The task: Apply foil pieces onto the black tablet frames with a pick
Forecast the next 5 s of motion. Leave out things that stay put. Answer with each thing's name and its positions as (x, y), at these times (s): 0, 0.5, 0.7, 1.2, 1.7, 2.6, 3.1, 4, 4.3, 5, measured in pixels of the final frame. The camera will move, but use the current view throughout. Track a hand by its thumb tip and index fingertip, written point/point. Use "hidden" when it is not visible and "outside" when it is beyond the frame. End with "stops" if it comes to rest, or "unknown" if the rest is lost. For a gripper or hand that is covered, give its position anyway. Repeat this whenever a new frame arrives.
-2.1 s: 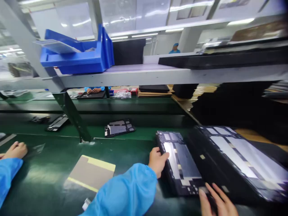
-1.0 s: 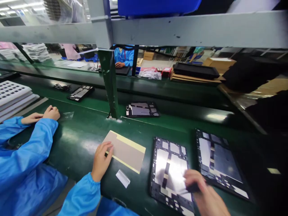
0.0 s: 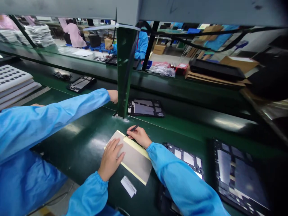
thin black pick tool: (132, 131) (208, 214) outside outside outside (192, 198) (145, 147) (133, 132) (155, 143) outside
left hand: (123, 153)/(124, 146) outside/(169, 213) outside/(176, 213) outside/(174, 211) outside/(177, 215) (143, 205)/(147, 201) (122, 157)/(124, 150) (121, 152)/(123, 144) (120, 151)/(122, 144) outside/(183, 215)
right hand: (125, 131)/(129, 131) outside/(193, 210) outside outside outside (177, 198)/(174, 192) (136, 151)/(138, 148) (126, 133)/(130, 132) (148, 146)/(148, 142) outside

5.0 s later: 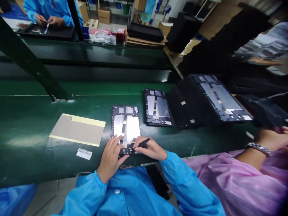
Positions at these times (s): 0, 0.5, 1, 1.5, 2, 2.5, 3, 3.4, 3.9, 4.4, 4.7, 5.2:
thin black pick tool: (142, 143) (142, 145) (142, 145) (119, 150) (97, 141) (96, 143) (152, 156) (148, 153) (148, 152) (147, 152) (147, 152) (151, 154)
left hand: (125, 153)/(124, 149) (126, 153)/(125, 150) (130, 162)/(131, 156) (101, 161)/(103, 156) (84, 156)/(82, 151) (82, 155)/(81, 151) (127, 154)/(126, 154) (127, 147)/(126, 149) (127, 146)/(126, 149) (127, 147)/(128, 147) (127, 149)/(130, 146) (127, 150)/(131, 148)
right hand: (136, 150)/(135, 148) (135, 151)/(135, 150) (135, 150)/(134, 149) (112, 151)/(111, 149) (88, 146)/(91, 145) (88, 148)/(91, 148) (144, 153)/(146, 153) (140, 148)/(140, 149) (140, 148)/(140, 149) (139, 148)/(139, 148) (139, 148)/(139, 149) (144, 149)/(143, 150)

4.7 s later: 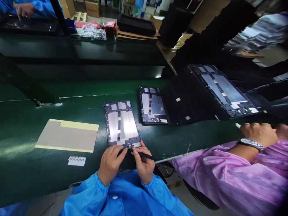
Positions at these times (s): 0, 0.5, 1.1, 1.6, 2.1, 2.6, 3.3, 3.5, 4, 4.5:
black tablet frame with silver panel: (122, 125) (122, 125) (115, 109) (96, 83) (70, 85) stops
black tablet frame with silver panel: (153, 106) (153, 106) (153, 106) (153, 106) (140, 117) (124, 125) stops
thin black pick tool: (144, 155) (149, 157) (130, 118) (145, 122) (158, 126) (141, 128) (64, 117) (64, 117) (104, 116) (135, 138)
left hand: (123, 153)/(127, 150) (124, 155)/(127, 151) (105, 99)/(99, 94) (118, 78)/(116, 74) (132, 122)/(125, 115) (89, 155)/(95, 149) (62, 141)/(63, 134) (61, 142)/(62, 135) (59, 143)/(60, 138) (124, 150)/(121, 148)
right hand: (135, 151)/(135, 152) (140, 152)/(140, 153) (122, 119)/(122, 118) (125, 98)/(127, 95) (154, 127)/(151, 123) (139, 121)/(134, 127) (55, 123)/(64, 118) (55, 123)/(63, 119) (93, 124)/(97, 119) (130, 146)/(130, 143)

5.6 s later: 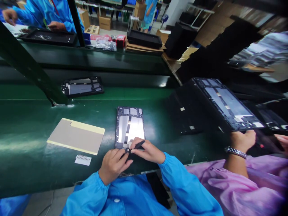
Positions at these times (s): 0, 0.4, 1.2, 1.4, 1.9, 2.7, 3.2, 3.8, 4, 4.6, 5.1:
thin black pick tool: (138, 145) (132, 126) (76, 118) (73, 119) (144, 143) (145, 144) (148, 141) (144, 151) (109, 151) (95, 148) (157, 160)
left hand: (130, 159)/(129, 155) (130, 161)/(130, 154) (73, 140)/(72, 135) (74, 140)/(72, 135) (119, 158)/(120, 150) (132, 154)/(131, 147) (132, 154)/(133, 150) (112, 166)/(115, 161) (83, 165)/(85, 162) (84, 163)/(84, 165) (115, 163)/(114, 160)
right hand: (132, 152)/(132, 150) (126, 131)/(129, 128) (66, 123)/(75, 119) (63, 123)/(73, 119) (138, 149)/(139, 147) (140, 150)/(139, 149) (143, 147)/(143, 145) (133, 152)/(133, 151) (98, 157)/(100, 155) (86, 153)/(90, 151) (148, 159)/(151, 159)

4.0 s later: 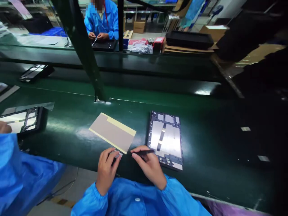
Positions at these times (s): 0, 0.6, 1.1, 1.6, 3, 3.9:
thin black pick tool: (144, 152) (128, 145) (204, 182) (196, 173) (193, 172) (193, 172)
left hand: (117, 157)/(119, 155) (116, 155)/(116, 157) (147, 166)/(147, 163) (167, 157)/(167, 159) (167, 157)/(166, 159) (164, 158)/(168, 156)
right hand: (134, 155)/(134, 153) (121, 147)/(122, 146) (190, 176)/(193, 177) (185, 164)/(186, 165) (180, 163)/(181, 164) (180, 163)/(181, 164)

